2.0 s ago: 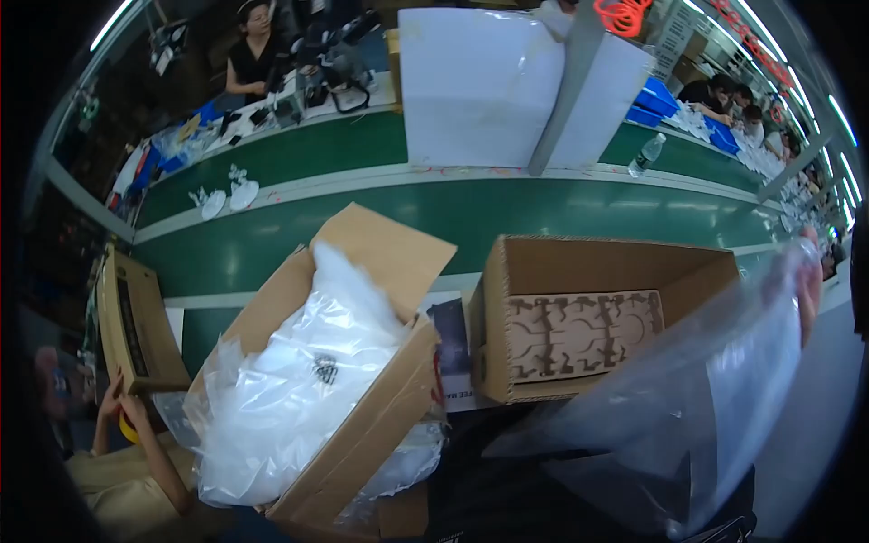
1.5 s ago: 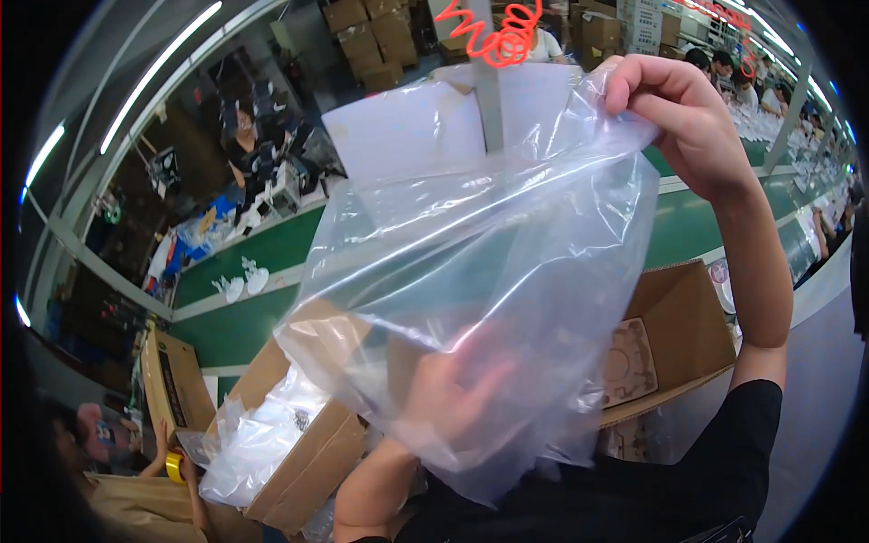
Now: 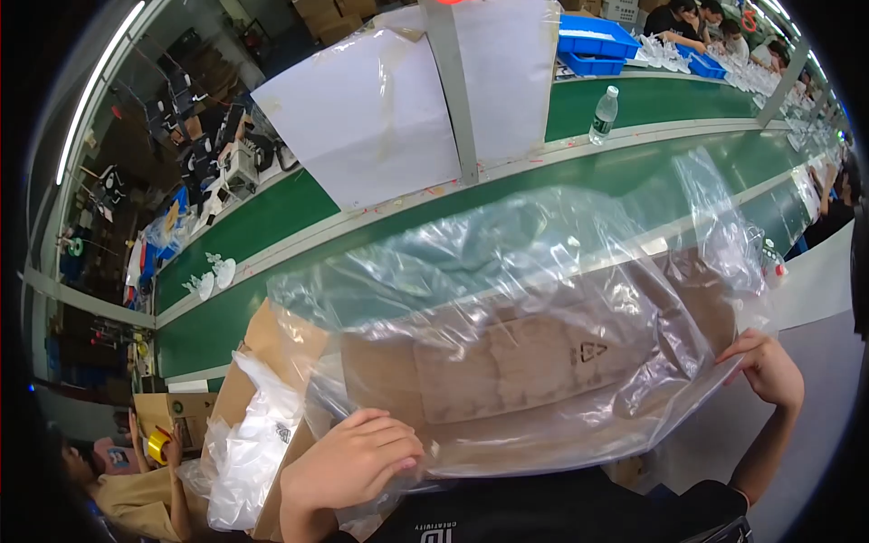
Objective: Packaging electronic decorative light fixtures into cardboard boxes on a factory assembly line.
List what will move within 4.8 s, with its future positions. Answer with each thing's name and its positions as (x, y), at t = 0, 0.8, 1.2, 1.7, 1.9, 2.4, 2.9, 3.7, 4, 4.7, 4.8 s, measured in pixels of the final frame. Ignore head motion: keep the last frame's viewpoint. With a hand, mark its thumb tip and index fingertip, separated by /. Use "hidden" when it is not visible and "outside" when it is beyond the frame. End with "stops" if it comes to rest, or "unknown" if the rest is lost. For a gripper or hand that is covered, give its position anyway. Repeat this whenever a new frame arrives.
clear plastic bag: (530, 333) (540, 335) (579, 347) (576, 378) (575, 374) (575, 347) (574, 354) (569, 354) (523, 393) (535, 355) (535, 355)
long open cardboard box: (536, 360) (536, 360) (517, 366) (518, 369) (523, 367) (548, 373) (548, 373) (548, 373) (548, 373) (561, 347) (573, 340)
left hand: (406, 466)/(417, 454) (454, 468)/(457, 408) (448, 443)/(440, 416) (423, 438)/(418, 437) (420, 439)/(421, 433) (441, 407)/(437, 392) (474, 422)/(485, 419) (462, 448)/(459, 443) (454, 452)/(451, 444) (475, 433)/(474, 411) (471, 428)/(477, 401)
right hand: (742, 373)/(729, 381) (498, 389)/(447, 378) (514, 390)/(472, 357) (501, 400)/(460, 379) (472, 390)/(445, 372) (428, 371)/(403, 356) (437, 381)/(405, 363) (428, 368)/(420, 364) (440, 381)/(433, 394) (732, 237)/(739, 223) (727, 250)/(734, 239)

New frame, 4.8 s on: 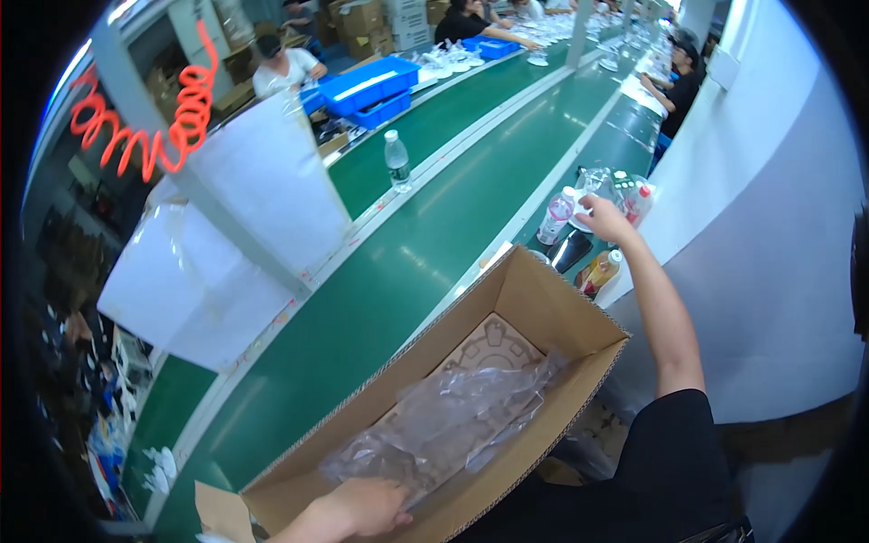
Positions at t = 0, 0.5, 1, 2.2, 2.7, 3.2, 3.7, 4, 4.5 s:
long open cardboard box: (448, 407) (478, 376) (455, 392) (427, 442) stops
glass dome light with tag: hidden (525, 274) (524, 260) (333, 394) (327, 470) (321, 480) (312, 503) (318, 491) (319, 511)
left hand: (403, 523)/(399, 497) (291, 454)/(275, 411) (316, 452)/(298, 409) outside outside (368, 528)/(276, 478) (363, 523)/(295, 477) (368, 522)/(303, 469) (373, 526)/(287, 474)
right hand: (574, 216)/(578, 200) (534, 269)/(534, 245) (525, 266)/(526, 253) (335, 176)/(329, 187) (264, 244)/(253, 214) (261, 514)/(217, 504) (336, 540)/outside outside outside

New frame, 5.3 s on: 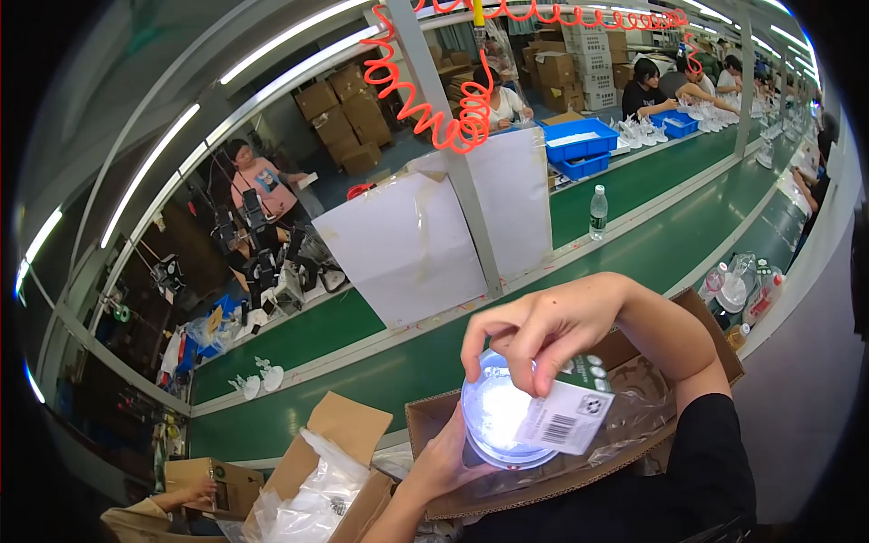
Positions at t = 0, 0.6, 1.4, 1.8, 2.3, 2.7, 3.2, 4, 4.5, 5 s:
long open cardboard box: (577, 414) (577, 414) (577, 414) (577, 414) (577, 414) (564, 422) (560, 428) (564, 431) (568, 432) (574, 430)
glass dome light with tag: (513, 407) (507, 402) (508, 405) (520, 391) (508, 417) (481, 445) stops
left hand: (507, 462)/(481, 385) (508, 459)/(491, 396) (507, 465)/(472, 387) (502, 459)/(469, 388) (440, 431)/(429, 395) (423, 433)/(436, 401) (424, 434)/(438, 403) (424, 437)/(441, 409) (423, 440)/(443, 413) (433, 440)/(448, 413)
right hand: (563, 414)/(527, 411) (572, 418)/(515, 432) (534, 402)/(519, 390) (535, 409)/(522, 358) (538, 420)/(556, 374) (499, 456)/(507, 436) (495, 454)/(498, 434) (492, 459)/(493, 441) (499, 471)/(488, 453) (571, 400)/(573, 380)

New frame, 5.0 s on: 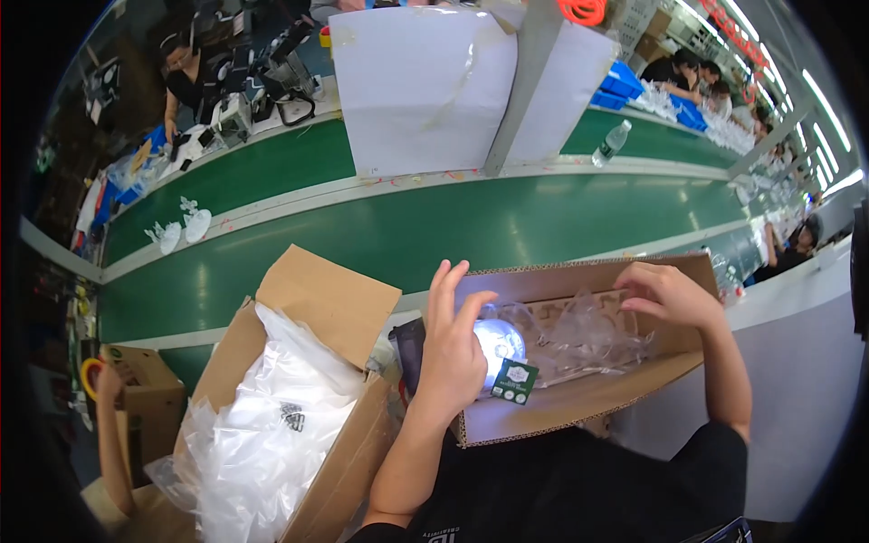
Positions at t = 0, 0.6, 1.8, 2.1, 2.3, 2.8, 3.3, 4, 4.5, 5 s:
clear plastic bag: (577, 339) (569, 342) (576, 318) (576, 318) (576, 318) (576, 318) (548, 336) (590, 334) (615, 366) (615, 366)
long open cardboard box: (577, 346) (570, 338) (600, 309) (578, 310) (580, 313) (580, 313) (563, 321) (572, 329) (583, 324) (564, 326)
left hand: (460, 333)/(494, 299) (448, 329)/(484, 300) (459, 326)/(456, 294) (416, 321)/(425, 297) (405, 327)/(423, 303) (417, 317)/(454, 293) (430, 324)/(468, 299) (427, 331)/(461, 303) (417, 316)/(446, 289) (585, 366)/(598, 339)
right hand: (618, 316)/(617, 295) (581, 317)/(579, 303) (522, 379)/(515, 364) (519, 383)/(506, 361) (528, 374)/(515, 353) (582, 355)/(566, 326) (596, 339)/(580, 320) (656, 309)/(660, 304) (669, 391)/(670, 360) (658, 420)/(672, 408)

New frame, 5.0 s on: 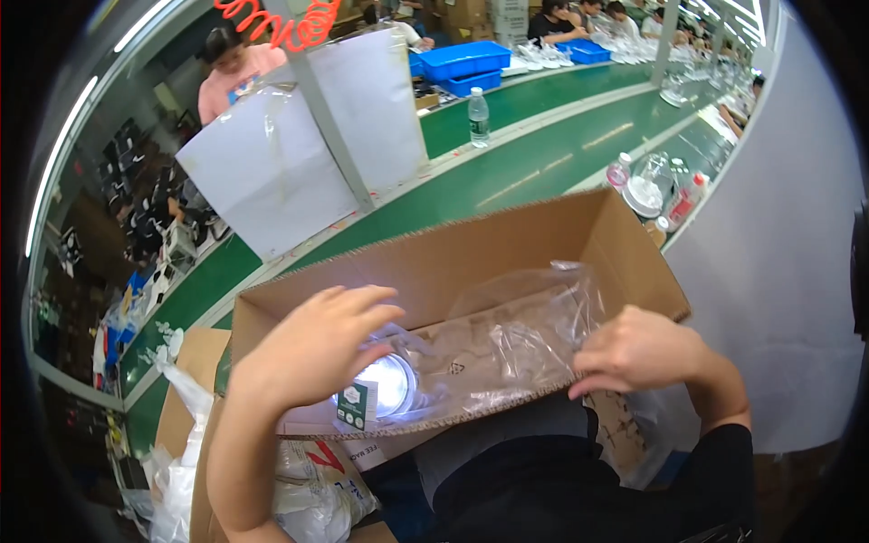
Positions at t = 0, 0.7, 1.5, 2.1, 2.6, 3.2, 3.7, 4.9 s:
long open cardboard box: (462, 323) (443, 336) (453, 313) (450, 323) (442, 324) (478, 310) (475, 326) (532, 309)
left hand: (380, 355)/(390, 319) (414, 390)/(418, 364) (435, 387)/(439, 357) (442, 396)/(447, 368) (423, 371)/(438, 348) (395, 342)/(400, 314) (411, 365)/(419, 340) (386, 361)/(392, 334)
right hand: (577, 396)/(600, 371) (557, 427)/(547, 392) (569, 397)/(553, 381) (566, 398)/(550, 383) (567, 399)/(545, 393) (535, 382)/(551, 361) (544, 398)/(538, 383) (524, 403)/(535, 385)

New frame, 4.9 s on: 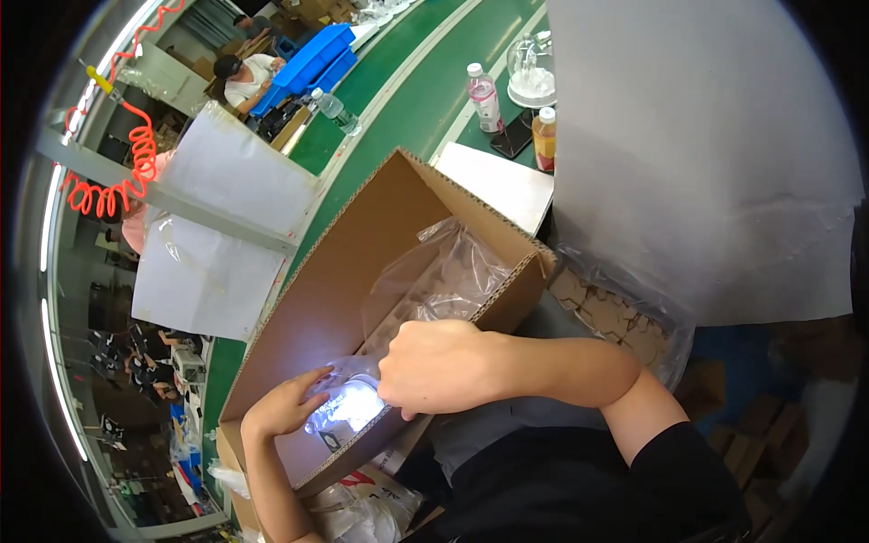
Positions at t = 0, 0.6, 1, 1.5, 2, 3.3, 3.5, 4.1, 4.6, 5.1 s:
clear plastic bag: (428, 292) (428, 292) (428, 292) (428, 292) (431, 339) (437, 330) (435, 327) (448, 326) (436, 319) (436, 319)
long open cardboard box: (387, 319) (349, 344) (350, 346) (349, 357) (368, 360) (352, 372) (356, 366) (361, 348) (364, 344) (297, 380)
left hand: (329, 397)/(329, 369) (343, 395)/(343, 362) (358, 399)/(357, 366) (385, 414)/(391, 384) (400, 364)/(406, 343) (477, 379)/(480, 360) (466, 370)/(467, 349) (497, 289)/(504, 279) (435, 343)/(448, 331) (291, 344)/(274, 310)
right hand: (414, 410)/(422, 388) (426, 411)/(426, 389) (433, 414)/(437, 390) (449, 417)/(450, 394) (469, 424)/(459, 413) (468, 417)/(442, 406) (472, 414)/(444, 407) (455, 421)/(453, 409) (447, 421)/(450, 404) (348, 376)/(314, 337)

